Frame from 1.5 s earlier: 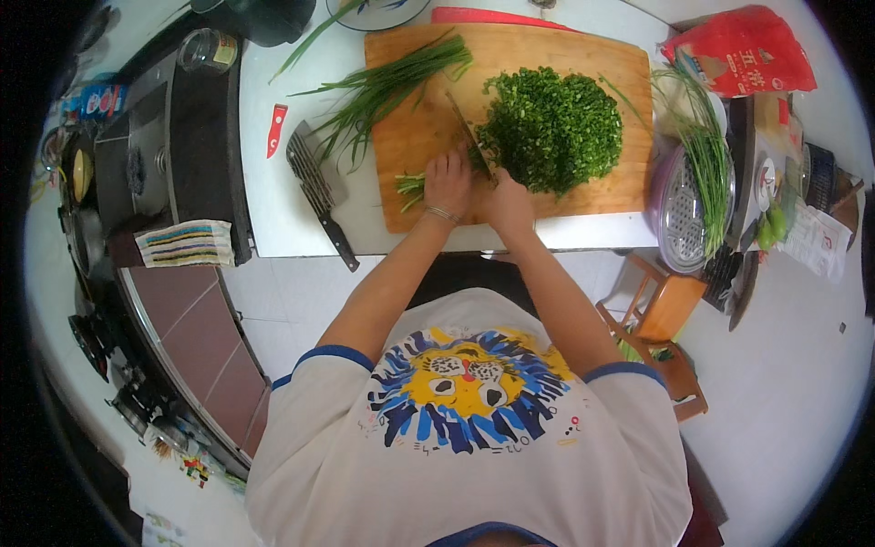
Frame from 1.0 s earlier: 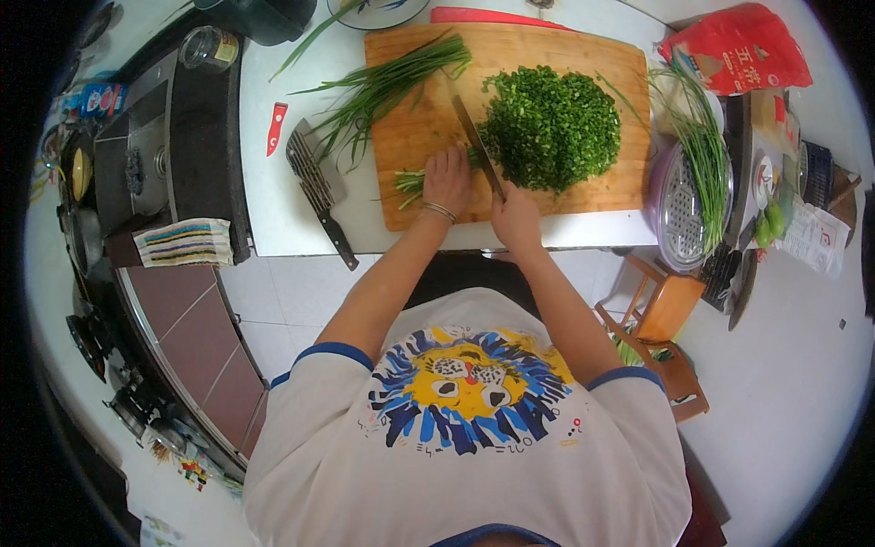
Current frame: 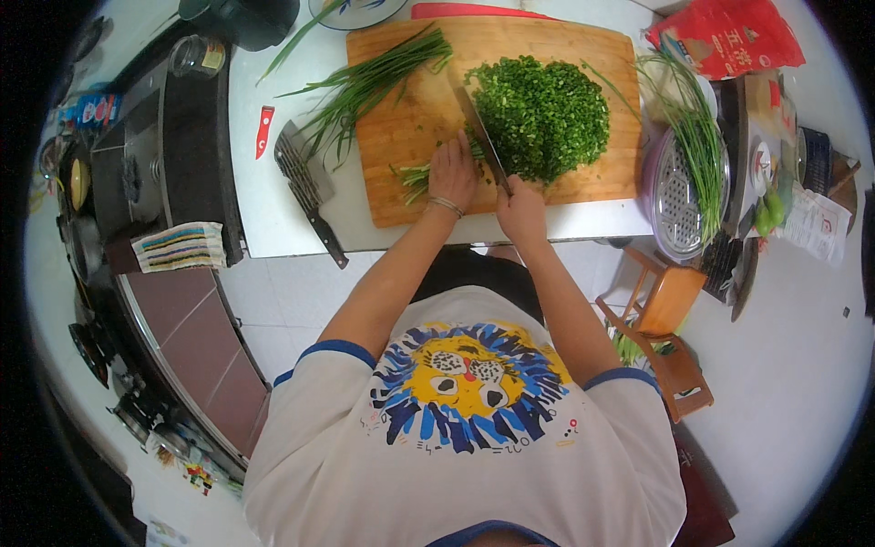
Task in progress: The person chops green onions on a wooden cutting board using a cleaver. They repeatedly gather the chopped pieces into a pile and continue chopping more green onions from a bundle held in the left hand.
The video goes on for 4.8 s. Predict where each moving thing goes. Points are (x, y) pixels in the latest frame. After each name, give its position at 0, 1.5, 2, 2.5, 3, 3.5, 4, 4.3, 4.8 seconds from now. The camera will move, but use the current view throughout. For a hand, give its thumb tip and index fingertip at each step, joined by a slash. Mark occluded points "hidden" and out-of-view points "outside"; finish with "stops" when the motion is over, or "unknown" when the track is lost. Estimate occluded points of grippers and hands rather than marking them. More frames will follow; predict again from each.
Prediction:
cleaver with plain dark blade: (481, 134) (469, 120) (474, 141) (479, 131) (470, 138) (471, 133) (461, 139) (467, 135) (456, 137)
left hand: (471, 163)/(460, 130) (464, 174)/(469, 153) (463, 172)/(468, 152) (463, 170)/(467, 152) (465, 176)/(469, 169) (464, 177)/(466, 169) (465, 180)/(469, 169) (460, 179)/(462, 169) (457, 182)/(462, 170)
right hand: (502, 189)/(507, 192) (492, 171)/(495, 167) (497, 191)/(501, 189) (498, 184)/(502, 184) (496, 189)/(498, 188) (496, 187)/(501, 186) (486, 189)/(488, 181) (493, 187)/(496, 186) (483, 188)/(485, 181)

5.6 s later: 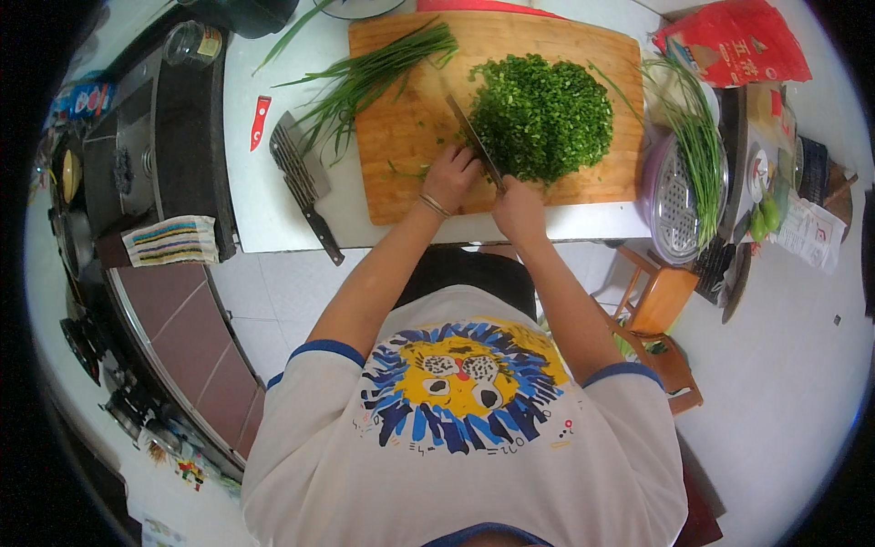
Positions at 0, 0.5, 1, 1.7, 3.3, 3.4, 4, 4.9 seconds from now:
right hand: (501, 191)/(505, 190) (502, 182)/(506, 183) (495, 181)/(494, 175) (496, 189)/(496, 183) (494, 193)/(497, 188) (491, 191)/(494, 185) (508, 182)/(512, 183) (499, 176)/(503, 176)

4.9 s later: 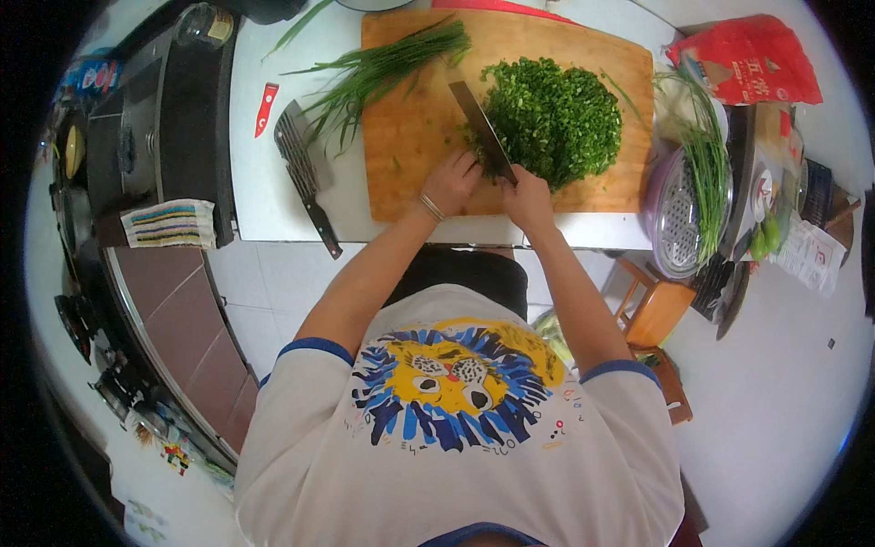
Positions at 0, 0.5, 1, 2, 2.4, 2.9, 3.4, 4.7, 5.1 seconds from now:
cleaver with plain dark blade: (481, 129) (469, 140) (474, 143) (479, 149) (466, 138) (476, 152) (475, 121) (472, 142) (474, 137)
right hand: (504, 180)/(508, 179) (500, 186)/(501, 184) (504, 192)/(508, 192) (509, 196)/(515, 198) (497, 183)/(499, 178) (506, 199)/(510, 198) (498, 173)/(502, 172) (500, 192)/(503, 191) (502, 188)/(507, 188)

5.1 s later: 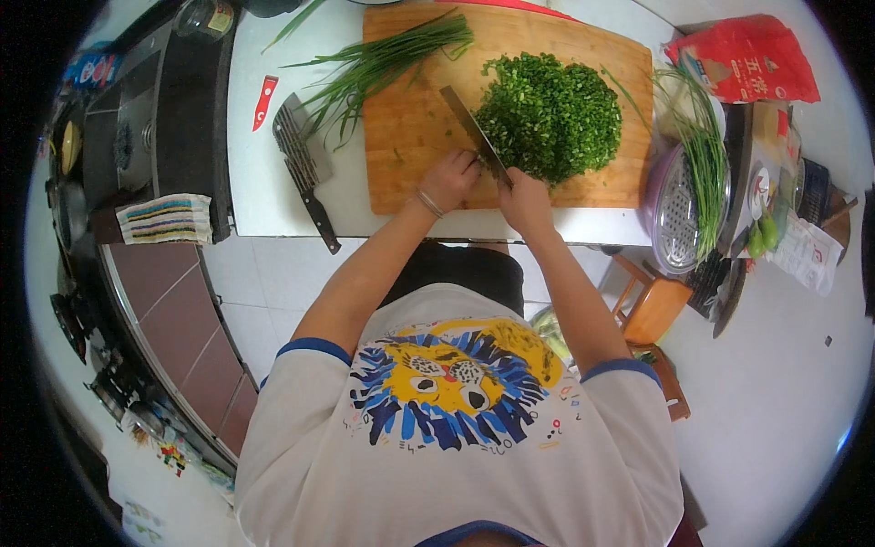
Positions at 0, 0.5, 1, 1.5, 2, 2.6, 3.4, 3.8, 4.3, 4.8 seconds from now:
cleaver with plain dark blade: (474, 131) (460, 112) (473, 146) (471, 125) (465, 142) (466, 143) (489, 112) (473, 139) (451, 140) (459, 147)
right hand: (502, 183)/(507, 183) (489, 168)/(492, 164) (503, 195)/(506, 193) (498, 177)/(504, 178) (494, 193)/(496, 188) (500, 192)/(505, 193) (504, 168)/(508, 168) (498, 189)/(505, 192) (489, 186)/(491, 178) (495, 194)/(501, 194)

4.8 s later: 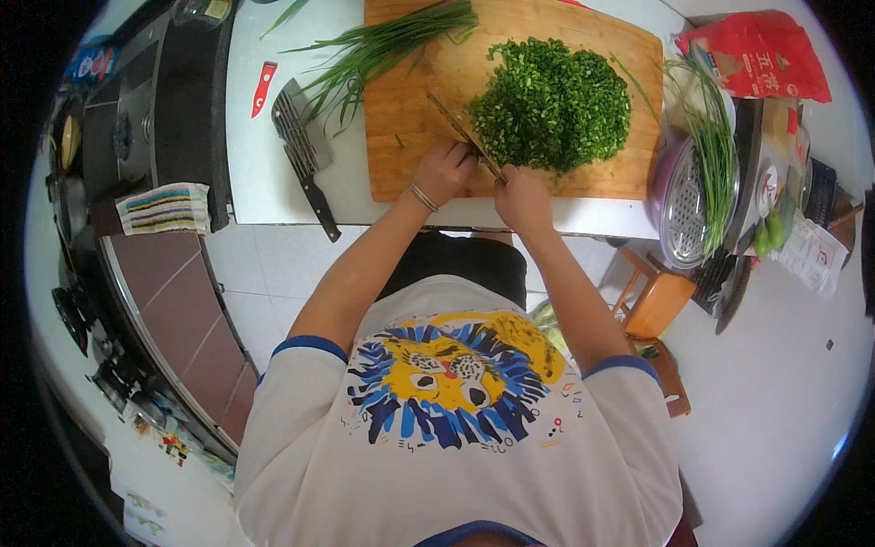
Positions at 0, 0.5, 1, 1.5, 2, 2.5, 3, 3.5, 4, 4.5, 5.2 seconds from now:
cleaver with plain dark blade: (463, 133) (451, 114) (461, 139) (475, 97) (468, 127) (479, 120) (456, 108) (448, 106) (443, 120) (478, 119) (489, 118)
left hand: (466, 166)/(473, 156) (463, 169)/(473, 158) (451, 180)/(458, 167) (450, 178)/(462, 165) (458, 173)/(467, 162) (452, 175)/(463, 160) (451, 178)/(463, 162) (449, 180)/(462, 163) (451, 183)/(462, 164) (451, 173)/(459, 157) (417, 85)/(410, 59)
right hand: (499, 182)/(505, 182) (487, 167)/(491, 166) (494, 190)/(499, 188) (495, 158)/(504, 157) (498, 183)/(501, 178) (505, 177)/(509, 171) (487, 164)/(493, 161) (479, 164)/(483, 160) (477, 171)/(481, 168) (502, 171)/(509, 171) (504, 175)/(509, 180)

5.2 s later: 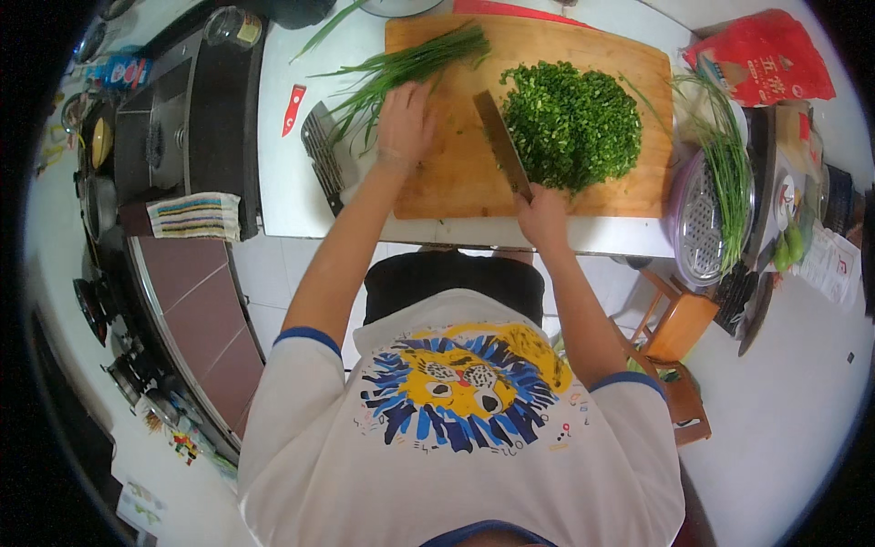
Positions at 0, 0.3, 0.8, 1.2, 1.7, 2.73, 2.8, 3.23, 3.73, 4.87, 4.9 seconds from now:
cleaver with plain dark blade: (502, 141) (494, 152) (506, 142) (522, 129) (511, 132) (502, 137) (500, 133) (505, 128) (499, 113) (485, 130) (484, 130)
long bunch of green onions: (407, 64) (399, 68) (401, 81) (419, 153) (425, 166) stops
left hand: (433, 111)/(425, 86) (470, 63)/(445, 19) (456, 73)/(467, 57) (479, 152)/(491, 130) (488, 161)/(497, 136) (490, 162)/(495, 146) (491, 162)/(495, 146) (493, 160)/(490, 155) (490, 161)/(490, 155) (485, 165)/(486, 157) (484, 166)/(485, 157)
right hand: (518, 195)/(523, 200) (511, 206)/(516, 209) (518, 193)/(521, 198) (534, 178)/(539, 185) (527, 185)/(532, 193) (523, 192)/(527, 193) (522, 187)/(525, 187) (523, 185)/(528, 186) (515, 166)/(521, 168) (509, 186)/(514, 184) (507, 184)/(512, 182)

